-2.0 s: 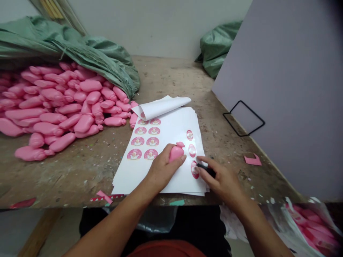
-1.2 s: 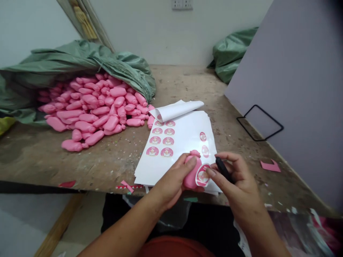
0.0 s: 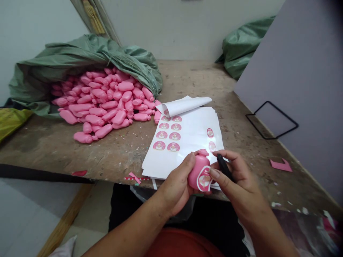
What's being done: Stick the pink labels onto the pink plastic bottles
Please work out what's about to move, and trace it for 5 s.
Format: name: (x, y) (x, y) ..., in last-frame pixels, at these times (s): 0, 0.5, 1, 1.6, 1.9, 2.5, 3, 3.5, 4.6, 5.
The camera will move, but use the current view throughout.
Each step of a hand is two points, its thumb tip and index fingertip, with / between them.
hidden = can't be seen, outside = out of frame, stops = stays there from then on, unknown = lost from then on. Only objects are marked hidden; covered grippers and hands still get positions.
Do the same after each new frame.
pink oval label: (204, 179) (202, 177) (202, 175) (202, 174) (201, 174) (200, 170) (201, 168) stops
black craft knife: (224, 168) (222, 167) (221, 166) (219, 166) (217, 168) (215, 188) (223, 180) (217, 188) stops
left hand: (194, 154)/(206, 153) (196, 157)/(208, 153) (197, 158)/(207, 154) (198, 159)/(208, 155) (204, 164)/(207, 155) (193, 156)/(204, 156) (196, 157)/(206, 154) (194, 155)/(204, 153) stops
right hand: (212, 168)/(216, 155) (210, 167)/(213, 155) (209, 167)/(212, 155) (209, 166)/(210, 154) (209, 165)/(208, 155) (207, 185)/(201, 177) (210, 178)/(207, 175) (207, 185)/(201, 178) (211, 185)/(201, 178) (212, 185)/(201, 177)

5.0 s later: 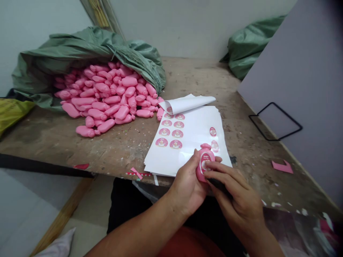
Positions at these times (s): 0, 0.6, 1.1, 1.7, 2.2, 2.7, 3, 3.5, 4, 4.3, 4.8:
pink plastic bottle: (204, 163) (204, 166) (204, 171) (207, 173) (208, 173) (207, 172) (206, 168) (201, 164) (203, 168) (194, 162) (193, 161)
pink oval label: (206, 163) (205, 165) (205, 171) (209, 177) (209, 178) (210, 178) (212, 177) (218, 177) (209, 176) (211, 176) (210, 170)
black craft knife: (220, 186) (247, 179) (225, 175) (232, 174) (235, 177) (236, 173) (238, 169) (241, 170) (224, 167) (226, 166) (235, 173)
left hand: (198, 150)/(211, 151) (216, 175)/(212, 153) (201, 158)/(211, 153) (207, 164)/(212, 151) (206, 161)/(216, 157) (207, 160)/(216, 155) (207, 156)/(215, 151) (198, 153)/(206, 147) (199, 156)/(209, 151) (212, 168)/(201, 148) (210, 169)/(195, 144)
right hand: (215, 183)/(204, 173) (229, 176)/(227, 168) (209, 175)/(215, 162) (215, 173)/(217, 170) (219, 176)/(222, 169) (219, 173)/(221, 177) (222, 174)/(225, 178) (221, 167)/(223, 168) (215, 167)/(223, 146) (215, 165)/(225, 143) (217, 168)/(220, 168)

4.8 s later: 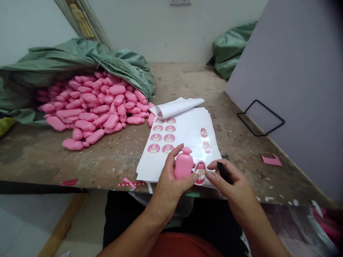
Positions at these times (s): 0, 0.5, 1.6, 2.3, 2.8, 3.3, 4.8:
pink plastic bottle: (183, 165) (189, 170) (192, 172) (195, 171) (192, 169) (194, 170) (220, 240)
pink oval label: (200, 173) (205, 179) (196, 175) (198, 172) (196, 170) (196, 172) hidden
black craft knife: (224, 173) (223, 170) (211, 168) (213, 166) (210, 171) (215, 171) (213, 193)
left hand: (200, 172)/(185, 147) (184, 157)/(191, 151) (182, 157)/(197, 153) (198, 170)/(198, 152) (203, 181)/(195, 152) (205, 187)/(202, 154) (223, 224)/(236, 241)
right hand: (207, 170)/(211, 169) (207, 169)/(211, 179) (198, 168)/(199, 176) (200, 165)/(202, 173) (198, 168)/(200, 175) (196, 173)/(204, 158) (205, 196)/(201, 197)

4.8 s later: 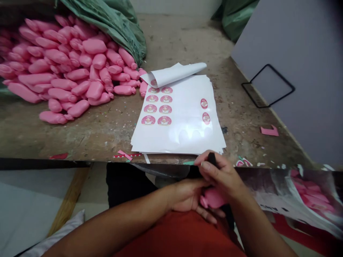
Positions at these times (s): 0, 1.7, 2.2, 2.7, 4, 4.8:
black craft knife: (212, 160) hidden hidden hidden (221, 118) (220, 118)
pink plastic bottle: (53, 117) (21, 122) (95, 120) (116, 118) (106, 106) (106, 106)
left hand: (218, 186)/(228, 198) (20, 100)/(24, 95) (84, 92)/(79, 89) (111, 127)/(120, 117) (198, 135)/(210, 125) (199, 135)/(211, 124)

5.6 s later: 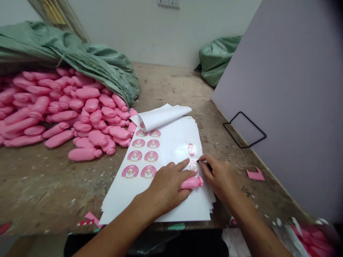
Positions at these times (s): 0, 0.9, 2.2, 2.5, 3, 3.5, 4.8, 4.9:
black craft knife: (207, 165) (206, 162) (211, 176) (206, 186) (206, 184) (205, 184) (224, 166) (213, 181)
pink plastic bottle: (191, 183) (191, 184) (191, 201) (192, 208) stops
left hand: (189, 189)/(198, 177) (187, 190)/(198, 177) (183, 207)/(197, 190) (183, 218)/(197, 197) (186, 217)/(198, 197) (186, 217)/(198, 198) (182, 217)/(197, 200) (181, 217)/(198, 200)
right hand: (201, 162)/(199, 162) (201, 161)/(198, 161) (205, 175)/(200, 169) (205, 187)/(199, 182) (203, 184)/(199, 180) (203, 184)/(198, 182) (218, 171)/(213, 162) (210, 180)/(205, 170)

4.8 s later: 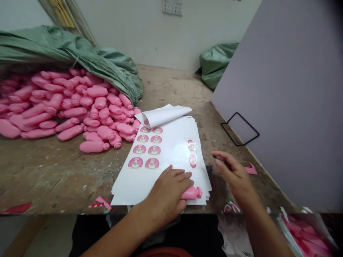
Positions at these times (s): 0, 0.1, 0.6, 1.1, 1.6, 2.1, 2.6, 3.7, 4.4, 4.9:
black craft knife: (219, 158) (210, 172) (202, 174) (214, 172) (212, 174) (214, 176) (201, 188) (193, 192) (192, 192) (199, 194)
pink plastic bottle: (190, 193) (189, 194) (190, 195) (180, 174) (172, 195) (162, 186) (164, 188) (167, 195) (167, 191) (170, 194)
pink oval label: (193, 161) (193, 161) (193, 161) (195, 158) (194, 181) (195, 182) (182, 195) (173, 197) stops
left hand: (182, 201)/(195, 187) (181, 201)/(196, 187) (182, 202)/(195, 188) (188, 186)/(193, 170) (182, 204)/(186, 189) (172, 183)/(174, 172) (183, 197)/(172, 171) (159, 174)/(176, 171) (174, 192)/(175, 167) (168, 181)/(178, 173)
right hand: (214, 163)/(209, 155) (207, 170)/(203, 162) (199, 174)/(193, 168) (210, 173)/(202, 161) (195, 174)/(198, 174) (199, 172)/(197, 174) (186, 184)/(191, 170) (175, 190)/(182, 171) (177, 188)/(178, 172) (180, 189)/(182, 174)

